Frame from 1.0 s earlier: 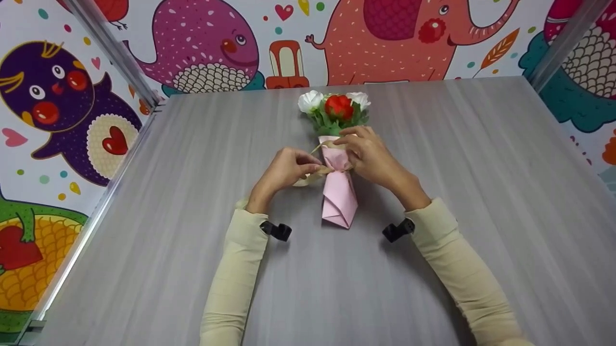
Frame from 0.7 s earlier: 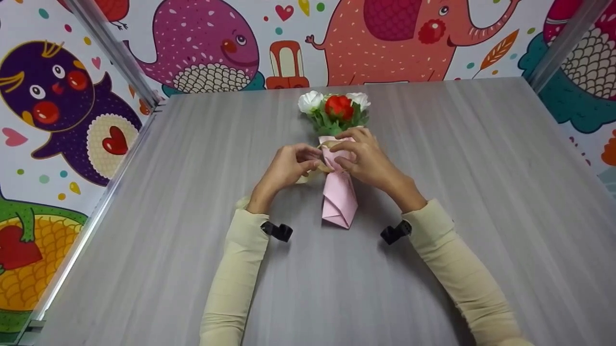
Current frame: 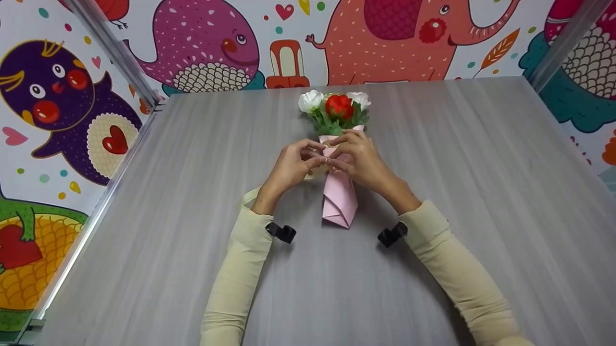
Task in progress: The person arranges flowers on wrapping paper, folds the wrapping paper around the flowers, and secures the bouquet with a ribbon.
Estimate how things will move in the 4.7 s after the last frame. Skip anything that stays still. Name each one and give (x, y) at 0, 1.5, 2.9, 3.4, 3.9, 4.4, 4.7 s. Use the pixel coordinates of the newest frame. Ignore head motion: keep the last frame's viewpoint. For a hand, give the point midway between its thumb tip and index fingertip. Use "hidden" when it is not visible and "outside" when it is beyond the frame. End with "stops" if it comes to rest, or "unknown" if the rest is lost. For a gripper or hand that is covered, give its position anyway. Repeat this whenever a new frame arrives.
cream satin ribbon: (326, 163) (329, 163) (334, 168) stops
left hand: (324, 159) (316, 157) (339, 181) (337, 164) (334, 165) (333, 164) (328, 162)
right hand: (328, 166) (339, 160) (340, 158) (337, 159) (344, 163) (354, 197) (370, 197)

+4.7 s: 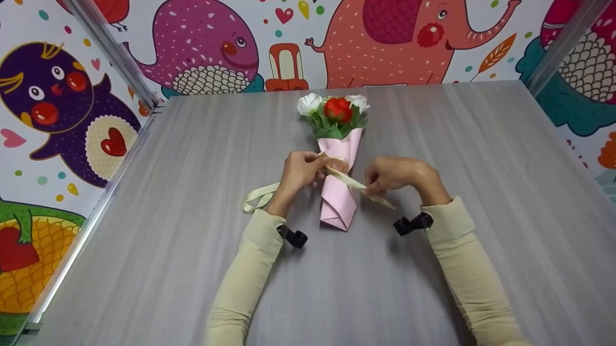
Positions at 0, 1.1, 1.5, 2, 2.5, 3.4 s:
right hand: (369, 200) (370, 185) (369, 186) (348, 158) (336, 167) (349, 166)

